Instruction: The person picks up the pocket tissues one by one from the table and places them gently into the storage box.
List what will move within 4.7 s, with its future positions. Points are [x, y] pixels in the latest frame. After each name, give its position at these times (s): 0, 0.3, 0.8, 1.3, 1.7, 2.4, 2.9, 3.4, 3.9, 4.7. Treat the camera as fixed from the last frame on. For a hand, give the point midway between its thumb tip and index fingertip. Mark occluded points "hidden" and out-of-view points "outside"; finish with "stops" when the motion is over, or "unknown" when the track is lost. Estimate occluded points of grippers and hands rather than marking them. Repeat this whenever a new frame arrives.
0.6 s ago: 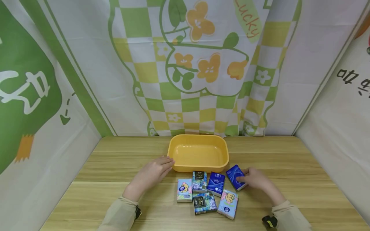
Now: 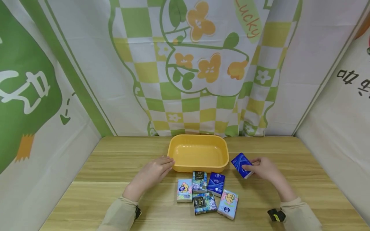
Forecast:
dark blue pocket tissue pack: [243, 166] [242, 160] [233, 154] [224, 150] [215, 148] [204, 145] [199, 145] [193, 146] [190, 147] [187, 148]
right hand: [240, 164] [239, 159] [231, 151] [221, 145] [213, 143] [201, 141] [195, 141] [190, 140] [187, 143] [186, 142]

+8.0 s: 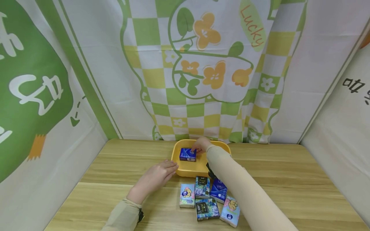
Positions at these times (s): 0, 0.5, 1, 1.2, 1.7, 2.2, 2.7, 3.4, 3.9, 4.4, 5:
right hand: [187, 149] [187, 148] [190, 146] [191, 146] [197, 145] [202, 145] [209, 151] [218, 166] [222, 178] [227, 189] [228, 201]

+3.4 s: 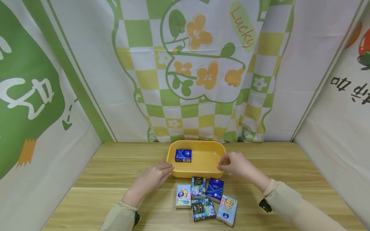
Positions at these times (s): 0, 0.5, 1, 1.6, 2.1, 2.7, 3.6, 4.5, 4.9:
pastel blue cartoon pocket tissue pack: [227, 210] [227, 210] [227, 210] [227, 210] [226, 211] [226, 211] [226, 210] [229, 206] [231, 204]
right hand: [213, 166] [217, 177] [223, 188] [223, 200] [223, 201] [223, 200] [223, 200] [224, 196] [225, 193]

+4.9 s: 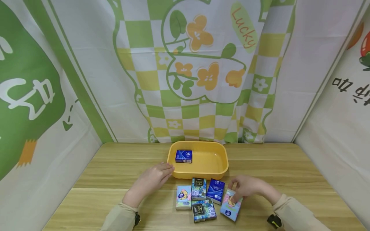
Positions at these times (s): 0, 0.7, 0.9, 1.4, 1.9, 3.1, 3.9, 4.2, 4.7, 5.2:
pastel blue cartoon pocket tissue pack: [232, 205] [233, 199] [232, 195] [229, 186] [227, 177] [216, 162] [212, 157] [211, 155] [208, 153] [205, 153]
right hand: [225, 194] [228, 189] [227, 187] [225, 178] [223, 169] [213, 155] [208, 150] [207, 150] [205, 148] [203, 149]

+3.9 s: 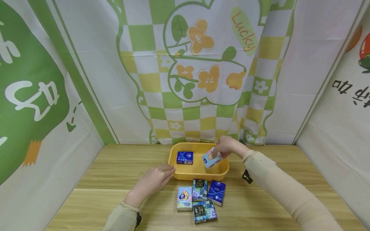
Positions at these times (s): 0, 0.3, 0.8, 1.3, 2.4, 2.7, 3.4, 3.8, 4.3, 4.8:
pastel blue cartoon pocket tissue pack: [213, 158] [212, 157] [209, 154] [206, 154] [203, 155] [203, 155] [202, 156] stops
right hand: [209, 152] [208, 151] [205, 150] [204, 150] [202, 151] [203, 152] [202, 153] [203, 153] [200, 152] [199, 151]

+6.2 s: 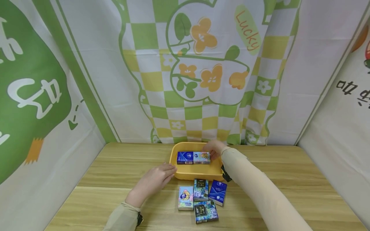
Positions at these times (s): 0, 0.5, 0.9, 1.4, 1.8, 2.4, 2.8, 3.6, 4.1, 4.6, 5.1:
right hand: [199, 150] [199, 149] [201, 148] [202, 148] [204, 153] [205, 156] [206, 159] [210, 171] [215, 178] [219, 185] [215, 187]

